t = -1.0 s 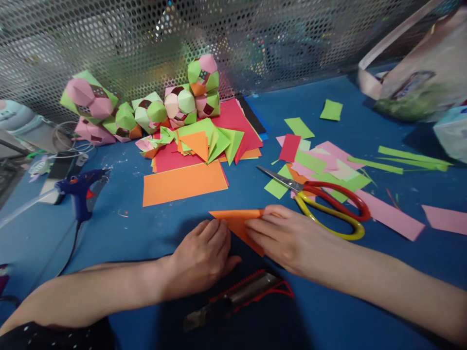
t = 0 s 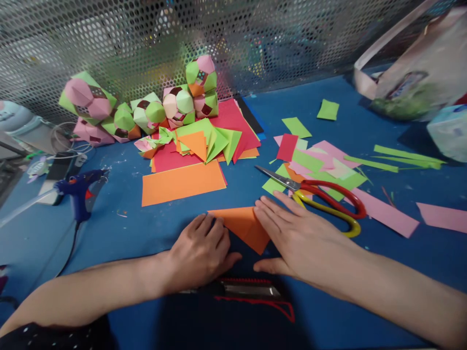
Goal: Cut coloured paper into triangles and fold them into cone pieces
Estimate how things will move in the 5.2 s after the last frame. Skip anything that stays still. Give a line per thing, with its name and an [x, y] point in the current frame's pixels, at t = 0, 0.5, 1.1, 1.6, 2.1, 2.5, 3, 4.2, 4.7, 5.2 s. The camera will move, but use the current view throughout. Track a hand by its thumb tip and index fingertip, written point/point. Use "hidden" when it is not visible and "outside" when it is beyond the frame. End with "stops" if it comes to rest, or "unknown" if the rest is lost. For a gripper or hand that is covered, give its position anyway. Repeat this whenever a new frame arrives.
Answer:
small folded orange paper: [247, 226] [249, 225] [250, 227] [248, 233] [269, 218] [263, 225] [241, 171] [234, 167] [235, 168] [236, 170]
red and yellow scissors: [311, 193] [311, 193] [311, 193] [311, 193] [311, 193] [311, 193] [309, 194] [305, 211] [305, 213] [305, 215]
left hand: [239, 256]/[228, 234] [242, 249]/[231, 224] [228, 221]/[242, 215] [233, 216]/[239, 222] [224, 224]/[211, 234] [246, 221]/[236, 221] [237, 183]/[225, 177] [234, 180]/[217, 166] [235, 183]/[220, 167] [237, 184]/[221, 168]
right hand: [249, 263]/[254, 210] [263, 215]/[262, 205] [255, 210]/[247, 202] [248, 212]/[241, 211] [265, 191]/[261, 186] [262, 196]/[252, 195] [302, 195]/[295, 183] [302, 228]/[276, 202] stops

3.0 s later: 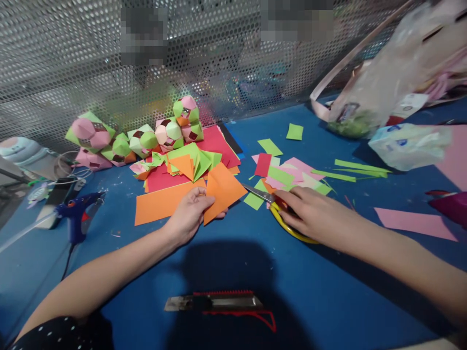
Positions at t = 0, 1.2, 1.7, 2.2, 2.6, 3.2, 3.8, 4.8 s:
small folded orange paper: [222, 190] [214, 186] [215, 187] [215, 189] [216, 189] [216, 189] [217, 191] [227, 203]
red and yellow scissors: [285, 207] [274, 222] [273, 224] [273, 226] [273, 226] [273, 226] [274, 226] [269, 232]
left hand: [219, 200]/[209, 195] [213, 198]/[201, 186] [215, 200]/[203, 187] [216, 201]/[204, 187] [216, 201]/[205, 188] [215, 202]/[205, 188] [218, 202]/[206, 188] [228, 214]/[218, 200]
right hand: [279, 208]/[274, 197] [271, 237]/[253, 216] [269, 238]/[250, 215] [269, 239]/[250, 217] [269, 238]/[249, 216] [271, 241]/[251, 217] [267, 240]/[255, 226] [259, 246]/[247, 224]

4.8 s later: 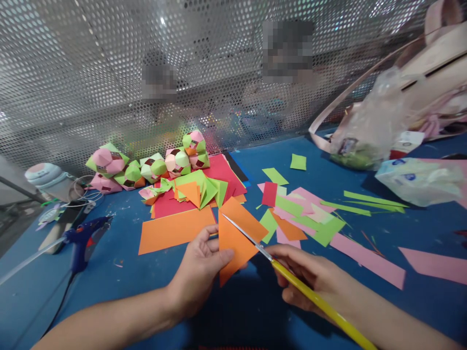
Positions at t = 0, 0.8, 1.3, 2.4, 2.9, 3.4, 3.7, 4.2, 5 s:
small folded orange paper: [237, 236] [229, 240] [179, 188] [178, 194] stops
red and yellow scissors: [285, 272] [284, 250] [284, 240] [288, 225] [294, 220] [286, 221] [282, 221] [279, 224] [279, 224]
small orange paper strip: hidden [213, 211] [213, 211] [220, 227] [238, 203] [254, 210] stops
left hand: [239, 249]/[227, 231] [233, 240]/[222, 228] [181, 195]/[176, 177] [212, 237]/[214, 226] [241, 224]/[241, 215] [204, 243]/[204, 229] [192, 240]/[191, 229] [195, 244]/[192, 231] [185, 239]/[190, 227]

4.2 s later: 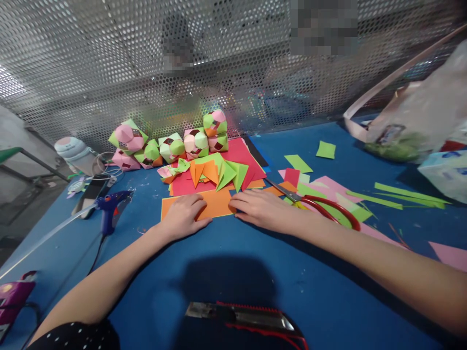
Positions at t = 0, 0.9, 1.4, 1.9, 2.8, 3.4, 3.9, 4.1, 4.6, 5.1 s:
long orange paper sheet: [200, 206] [193, 207] [214, 228] [233, 226] [256, 246] [245, 249] [246, 254] [247, 254] [253, 256] [254, 256]
left hand: [211, 219]/[208, 207] [202, 214]/[207, 203] [227, 251]/[229, 220] [210, 222]/[218, 207] [217, 228]/[225, 211] [218, 233]/[222, 235] [216, 234]/[218, 238] [216, 233]/[218, 238] [214, 233]/[218, 238] [211, 234]/[218, 238]
right hand: [236, 211]/[232, 209] [232, 200]/[224, 203] [239, 213]/[234, 202] [261, 212]/[253, 204] [241, 220]/[239, 223] [249, 230]/[237, 238] [246, 250]/[240, 252] [246, 252]/[240, 253] [246, 258]/[240, 258] [247, 258]/[242, 260]

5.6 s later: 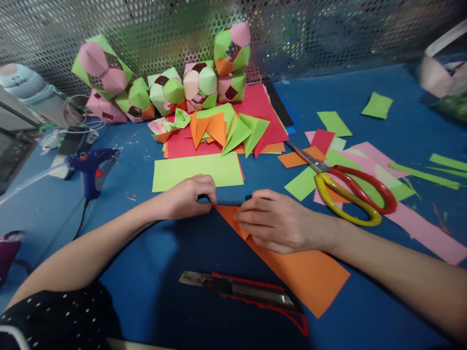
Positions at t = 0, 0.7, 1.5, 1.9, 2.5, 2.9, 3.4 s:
left hand: [209, 205]/[216, 210] [213, 209]/[225, 213] [238, 227]/[222, 228] [233, 226]/[223, 227] [241, 230]/[234, 206] [244, 230]/[227, 212] [240, 214]/[235, 201]
right hand: [249, 235]/[240, 234] [252, 251]/[247, 245] [253, 253]/[241, 242] [240, 224]/[230, 220] [282, 225]/[274, 211] [253, 231]/[252, 207] [274, 206]/[269, 212]

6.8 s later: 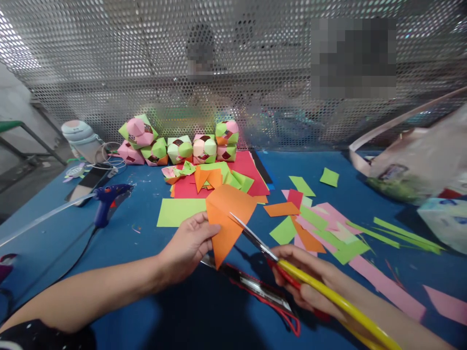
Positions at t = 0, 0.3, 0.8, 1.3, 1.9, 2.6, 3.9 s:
red and yellow scissors: [289, 267] [291, 270] [290, 273] [289, 274] [287, 277] stops
long orange paper sheet: [228, 214] [232, 215] [233, 217] [231, 217] [232, 224] [233, 239] [238, 255]
left hand: [225, 226]/[226, 219] [228, 229]/[226, 221] [231, 232]/[226, 223] [231, 231]/[227, 223] [233, 234]/[231, 229] [239, 246]/[242, 237] [243, 259]/[248, 249]
right hand: [295, 290]/[266, 261] [299, 292]/[267, 267] [288, 295]/[266, 264] [287, 295]/[270, 268] [281, 296]/[265, 267] [281, 304]/[264, 269] [282, 301]/[264, 262]

